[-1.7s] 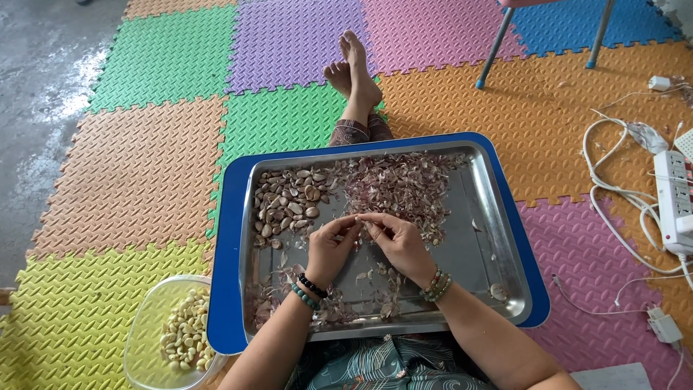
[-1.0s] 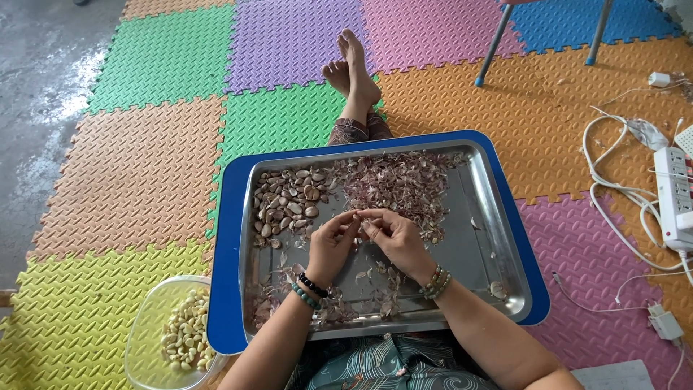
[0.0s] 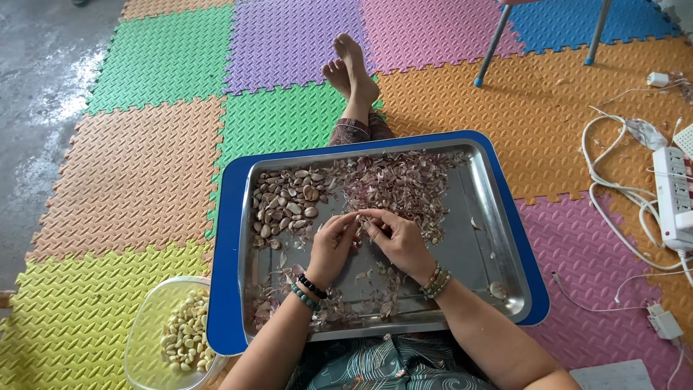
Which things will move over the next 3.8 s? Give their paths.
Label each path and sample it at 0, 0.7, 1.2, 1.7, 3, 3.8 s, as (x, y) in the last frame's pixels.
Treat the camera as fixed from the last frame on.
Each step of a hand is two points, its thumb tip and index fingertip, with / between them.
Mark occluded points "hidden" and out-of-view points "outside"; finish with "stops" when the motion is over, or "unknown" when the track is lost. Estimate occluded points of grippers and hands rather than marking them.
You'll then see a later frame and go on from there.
right hand: (366, 225)/(362, 216) (365, 220)/(361, 216) (382, 214)/(376, 206) (369, 218)/(369, 215) (371, 222)/(364, 219) (365, 223)/(358, 217)

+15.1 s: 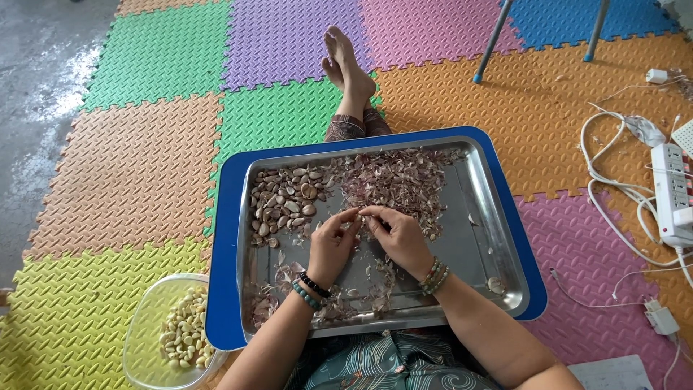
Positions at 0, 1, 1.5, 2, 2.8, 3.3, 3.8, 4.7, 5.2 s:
garlic clove: (360, 216) (344, 209) (355, 214) (357, 216) (354, 215) (352, 217) stops
left hand: (357, 223)/(355, 209) (343, 212)/(347, 206) (351, 218)/(354, 213) (354, 221)/(356, 216) (348, 218)/(355, 215) (343, 216)/(347, 210) stops

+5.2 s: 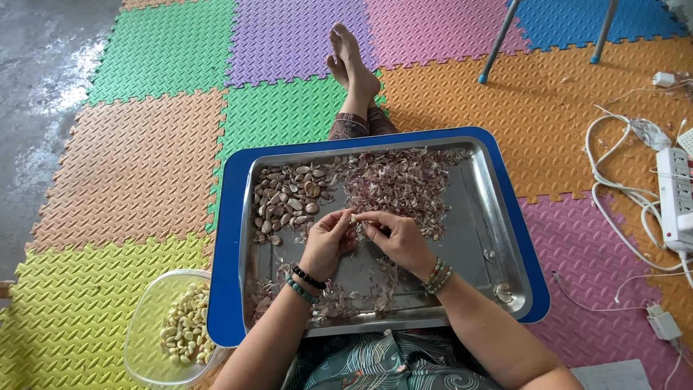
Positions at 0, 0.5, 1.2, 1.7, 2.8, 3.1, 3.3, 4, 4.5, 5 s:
left hand: (348, 213)/(354, 214) (349, 214)/(354, 214) (353, 216)/(359, 213) (353, 218)/(360, 210) stops
right hand: (363, 228)/(355, 220) (364, 229)/(354, 222) (374, 216)/(366, 211) (370, 221)/(364, 216) (370, 223)/(363, 215) (369, 222)/(361, 217) (370, 220)/(361, 215) (370, 221)/(362, 217) (372, 221)/(364, 215) (370, 221)/(362, 212)

